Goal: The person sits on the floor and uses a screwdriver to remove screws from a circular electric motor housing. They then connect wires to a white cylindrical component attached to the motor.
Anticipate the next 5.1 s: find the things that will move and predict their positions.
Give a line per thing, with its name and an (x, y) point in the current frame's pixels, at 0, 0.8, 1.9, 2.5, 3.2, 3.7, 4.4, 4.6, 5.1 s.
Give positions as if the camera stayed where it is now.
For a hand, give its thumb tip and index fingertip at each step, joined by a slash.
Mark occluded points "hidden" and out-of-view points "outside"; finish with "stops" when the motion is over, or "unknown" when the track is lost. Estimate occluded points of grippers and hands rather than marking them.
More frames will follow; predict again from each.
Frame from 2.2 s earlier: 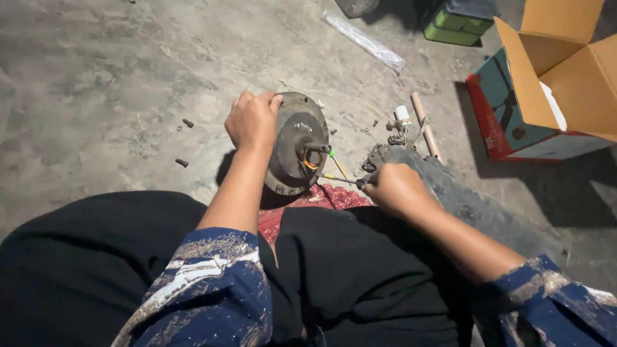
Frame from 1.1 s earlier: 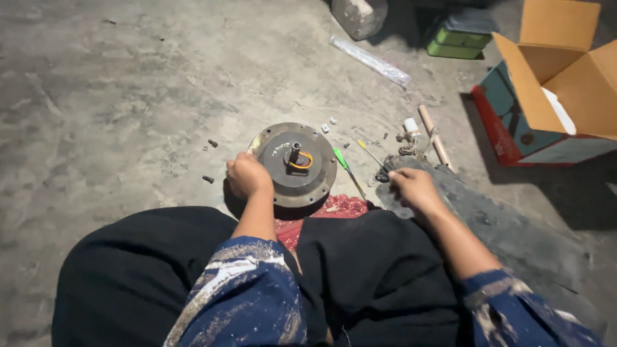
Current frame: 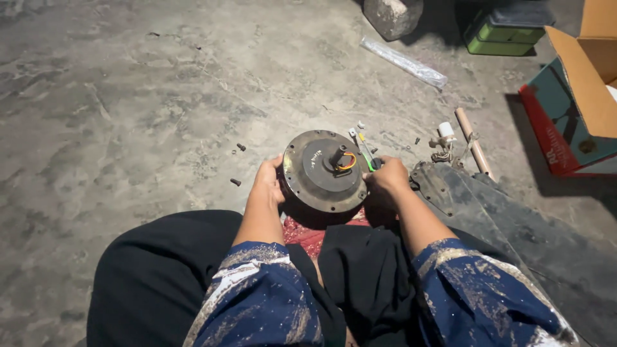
round grey motor housing: (325, 173) (323, 168) (325, 172) (337, 161) stops
black-handled screwdriver with yellow band: (372, 161) (369, 155) (368, 163) (387, 140) (402, 141) (404, 140) (394, 132) (393, 126) (401, 119)
short dark screw: (235, 181) (235, 181) (235, 181) (285, 183) (347, 184) hidden hidden hidden hidden
left hand: (282, 155)/(293, 157) (288, 159)/(281, 160) (287, 158)/(282, 154) (230, 168)/(234, 170) (329, 181)/(335, 177) (223, 126)/(227, 126) (227, 147)/(223, 145) (229, 149)/(223, 150) (259, 142)/(259, 146)
right hand: (365, 177)/(375, 162) (360, 171)/(364, 163) (360, 196)/(359, 165) (379, 163)/(381, 152) (392, 162)/(396, 150) (392, 160)/(398, 152) (385, 150)/(392, 138) (385, 146)/(391, 134) (391, 138)/(398, 125)

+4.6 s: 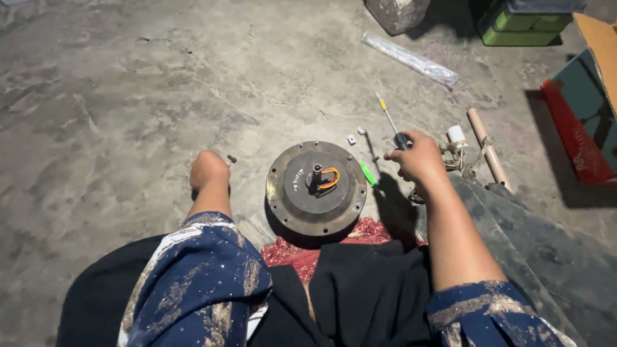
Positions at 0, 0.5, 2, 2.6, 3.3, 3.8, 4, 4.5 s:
black-handled screwdriver with yellow band: (397, 134) (405, 126) (350, 144) (343, 150) (337, 147) (351, 141) (351, 140) (365, 133)
short dark screw: hidden hidden (335, 176) (331, 180) (327, 175) (339, 166) (344, 161) (357, 160)
left hand: (223, 162)/(217, 162) (254, 153)/(254, 157) (324, 177)/(337, 172) (322, 171)/(339, 174) (319, 166)/(332, 170) (317, 168)/(326, 174) (319, 173)/(324, 175) (330, 209)/(327, 202)
right hand: (388, 156)/(395, 142) (393, 149)/(402, 133) (344, 181)/(347, 153) (338, 185)/(338, 156) (333, 183)/(336, 150) (351, 170)/(348, 148) (354, 171)/(350, 148) (366, 163)/(363, 142)

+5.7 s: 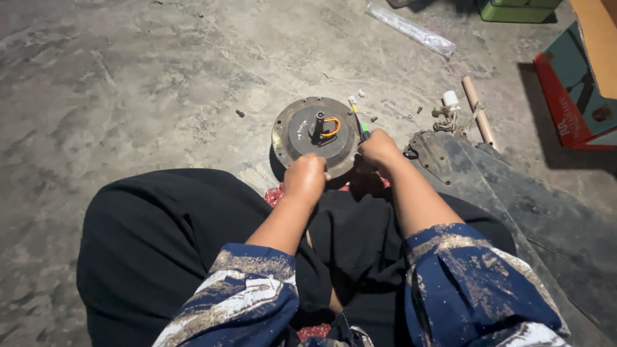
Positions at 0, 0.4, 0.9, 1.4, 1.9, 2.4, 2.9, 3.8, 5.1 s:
black-handled screwdriver with yellow band: (362, 131) (360, 119) (360, 119) (358, 119) (359, 120) (358, 120) (358, 120) (401, 104) (351, 139)
left hand: (326, 171)/(323, 169) (342, 171)/(337, 169) (344, 166)/(346, 167) (341, 170)/(342, 168) (342, 165)/(345, 164) (345, 168)/(345, 158) (345, 164)/(341, 165) (344, 161)/(345, 163) (289, 126)/(265, 113)
right hand: (361, 151)/(365, 148) (359, 140)/(363, 124) (359, 139)/(362, 126) (358, 138)/(362, 124) (359, 139)/(362, 127) (359, 138)/(362, 125) (360, 139)/(362, 128) (393, 123)/(405, 95) (348, 161)/(357, 140)

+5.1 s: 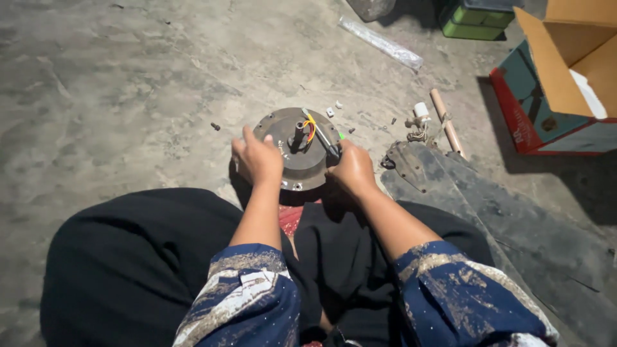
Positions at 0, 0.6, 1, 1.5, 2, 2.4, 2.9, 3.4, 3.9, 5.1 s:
black-handled screwdriver with yellow band: (333, 149) (336, 140) (341, 133) (339, 136) (342, 138) (343, 136) (338, 138) (335, 135) (336, 136) (341, 136)
left hand: (269, 137)/(244, 123) (268, 154)/(245, 149) (270, 157)/(244, 159) stops
right hand: (330, 172)/(338, 151) (331, 166)/(345, 147) (338, 159)/(347, 141) (337, 162)/(348, 142) (331, 161)/(350, 147) (337, 158)/(352, 145) (336, 162)/(349, 142) (336, 157)/(344, 140) (336, 164)/(348, 143) (339, 160)/(349, 145)

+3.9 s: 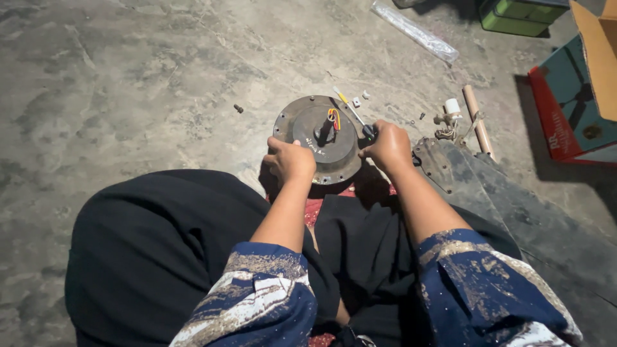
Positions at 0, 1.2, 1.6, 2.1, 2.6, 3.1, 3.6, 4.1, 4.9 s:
black-handled screwdriver with yellow band: (364, 125) (370, 125) (366, 125) (375, 124) (375, 126) (381, 122) (369, 122) (374, 113) (368, 110)
left hand: (298, 143)/(270, 140) (298, 142)/(272, 141) (298, 142)/(273, 142) (298, 142)/(274, 142) (299, 142)/(274, 142) (299, 141)/(274, 142) (300, 143)/(277, 147) (311, 151)/(280, 156) (269, 143)/(265, 139)
right hand: (361, 154)/(376, 133) (366, 150)/(377, 135) (360, 151)/(376, 132) (364, 149)/(381, 134) (377, 150)/(381, 136) (374, 148)/(378, 134) (365, 147)/(373, 129) (369, 133)/(382, 122) (362, 131)/(376, 114)

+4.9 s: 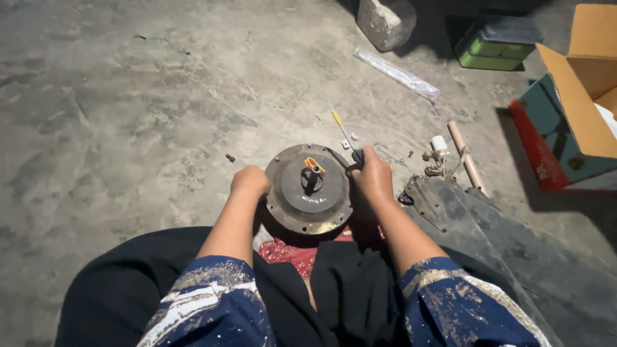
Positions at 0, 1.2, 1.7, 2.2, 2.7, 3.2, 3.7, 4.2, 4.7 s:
black-handled screwdriver with yellow band: (354, 151) (398, 197) (394, 196) (376, 180) (393, 194) (396, 181) (384, 181) (393, 188) (399, 183)
left hand: (262, 188)/(259, 184) (280, 170)/(277, 167) (283, 168)/(280, 165) (286, 166)/(283, 160) (288, 162)/(285, 155) (286, 164)/(285, 154) (294, 162)/(293, 157) stops
right hand: (351, 172)/(362, 155) (421, 207)/(407, 191) (415, 206)/(396, 190) (391, 176)/(390, 176) (398, 194)/(417, 200) (417, 185)/(413, 180) (405, 182)/(386, 173) (414, 188)/(402, 181) (425, 182)/(405, 175)

